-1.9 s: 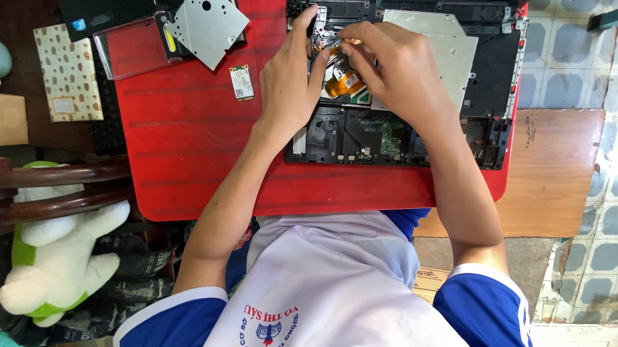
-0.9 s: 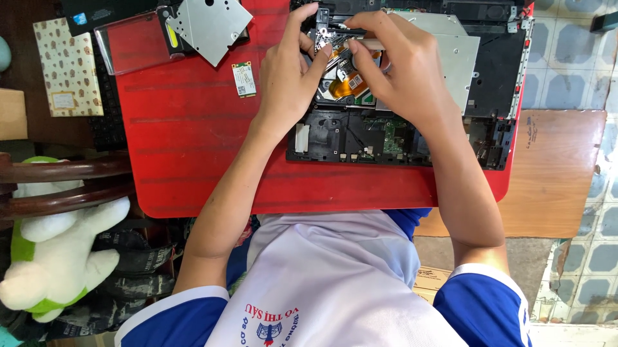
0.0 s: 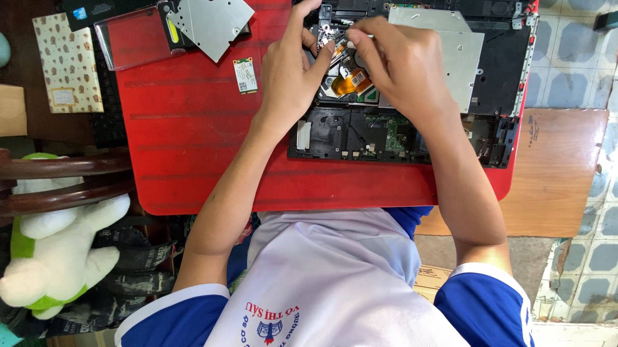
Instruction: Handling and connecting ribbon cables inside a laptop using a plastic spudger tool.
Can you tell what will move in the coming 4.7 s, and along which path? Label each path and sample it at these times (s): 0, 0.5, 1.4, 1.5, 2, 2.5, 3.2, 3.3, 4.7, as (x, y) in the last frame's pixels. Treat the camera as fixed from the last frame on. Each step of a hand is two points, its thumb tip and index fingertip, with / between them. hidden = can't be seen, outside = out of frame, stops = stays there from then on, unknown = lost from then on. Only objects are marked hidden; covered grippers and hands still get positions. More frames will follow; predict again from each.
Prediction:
white pen-shaped spudger tool: (374, 42) (371, 40) (389, 30) (383, 37) (378, 38) (375, 43) (373, 47) (367, 49) (374, 37)
left hand: (329, 42)/(318, 4) (332, 41)/(318, 3) (332, 42)/(315, 4) (332, 42)/(316, 4) (333, 42)/(316, 5) (332, 42)/(317, 4) (333, 44)/(317, 4) (332, 45)/(318, 3) (335, 44)/(316, 21)
right hand: (354, 35)/(358, 32) (353, 36)/(354, 33) (372, 25)/(369, 3) (363, 32)/(358, 12) (362, 35)/(357, 17) (358, 39)/(353, 19) (358, 43)/(351, 27) (355, 43)/(347, 32) (363, 34)/(355, 11)

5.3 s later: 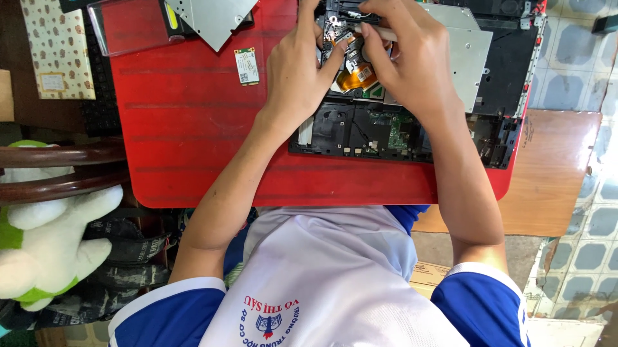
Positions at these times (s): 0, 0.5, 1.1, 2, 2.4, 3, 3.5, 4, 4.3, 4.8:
white pen-shaped spudger tool: (385, 34) (380, 33) (373, 38) hidden hidden hidden hidden hidden hidden hidden
left hand: (343, 38)/(324, 11) (343, 39)/(326, 2) (342, 41)/outside (340, 40)/outside (335, 44)/(323, 25) (327, 43)/(322, 2) (332, 41)/outside stops
right hand: (369, 24)/(364, 11) (366, 28)/(364, 14) (362, 34)/(355, 15) (355, 37)/(349, 20) (353, 33)/(340, 21) (348, 37)/(337, 28) (352, 36)/(346, 37) (346, 35)/(346, 31) (353, 34)/(336, 18) (357, 33)/(340, 16)

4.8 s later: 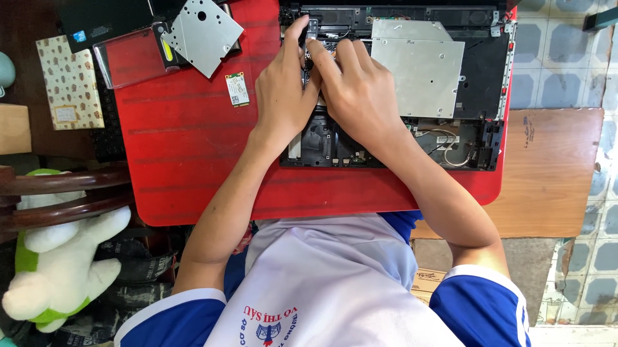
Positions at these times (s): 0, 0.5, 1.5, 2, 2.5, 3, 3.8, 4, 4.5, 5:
right hand: (332, 55)/(314, 41) (311, 64)/(321, 50) (325, 56)/(326, 45) (327, 56)/(325, 46) (327, 55)/(328, 39) (337, 53)/(335, 36) (328, 55)/(335, 58) (338, 56)/(328, 42) (326, 54)/(330, 47) (339, 54)/(326, 39)

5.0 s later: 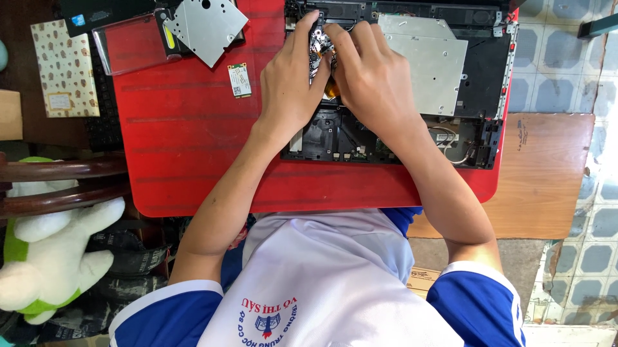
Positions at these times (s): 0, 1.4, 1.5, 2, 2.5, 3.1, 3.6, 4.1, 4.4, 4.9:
white pen-shaped spudger tool: hidden (362, 44) (363, 44) (359, 47) (359, 49) (362, 48) (354, 52) (352, 54) (352, 50) (351, 46)
right hand: (345, 46)/(332, 30) (349, 40)/(345, 19) (349, 39)/(345, 18) (347, 41)/(341, 25) (349, 45)/(338, 30) (349, 44)/(344, 18) (341, 48)/(337, 26) stops

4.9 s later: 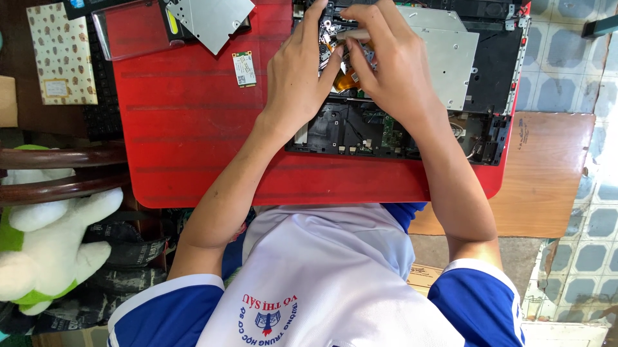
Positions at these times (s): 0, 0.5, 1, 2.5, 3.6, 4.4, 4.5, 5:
white pen-shaped spudger tool: (361, 35) (366, 30) (364, 34) (352, 49) (351, 53) (357, 51) (356, 51) (349, 54)
left hand: (338, 46)/(323, 3) (340, 46)/(323, 4) (339, 47)/(323, 3) (338, 49)/outside (319, 39)/outside (327, 37)/(319, 28) stops
right hand: (354, 37)/(346, 17) (359, 33)/(352, 14) (355, 36)/(351, 19) (346, 49)/(350, 41) (351, 58)/(352, 45) (351, 45)/(347, 41) (352, 44)/(348, 41) (352, 53)/(351, 53)

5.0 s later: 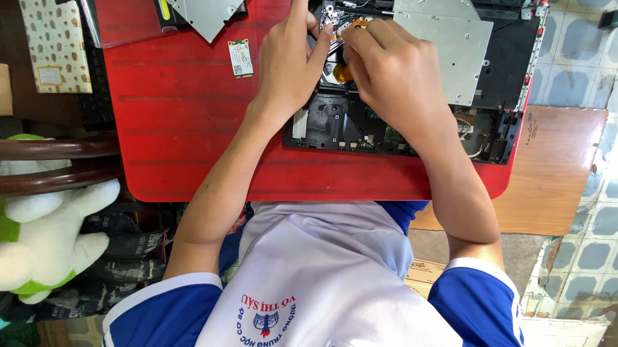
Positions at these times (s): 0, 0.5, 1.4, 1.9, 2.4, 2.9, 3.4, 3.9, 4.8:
white pen-shaped spudger tool: (353, 44) (346, 47) (358, 53) (359, 47) (373, 47) (384, 29) (382, 24) (378, 23) (384, 20)
left hand: (329, 25)/(319, 18) (323, 22)/(314, 28) (324, 21)/(316, 34) (323, 26)/(309, 40) (325, 25)/(298, 54) (323, 20)/(302, 49) (316, 24)/(310, 40) (322, 19)/(315, 30) (327, 19)/(315, 39)
right hand: (355, 43)/(354, 44) (356, 56)/(359, 64) (350, 51)/(362, 49) (359, 45)/(368, 50) (361, 41)/(365, 42) (363, 17)/(377, 40) (363, 14)/(384, 44) (366, 18)/(360, 16) (368, 14)/(364, 12)

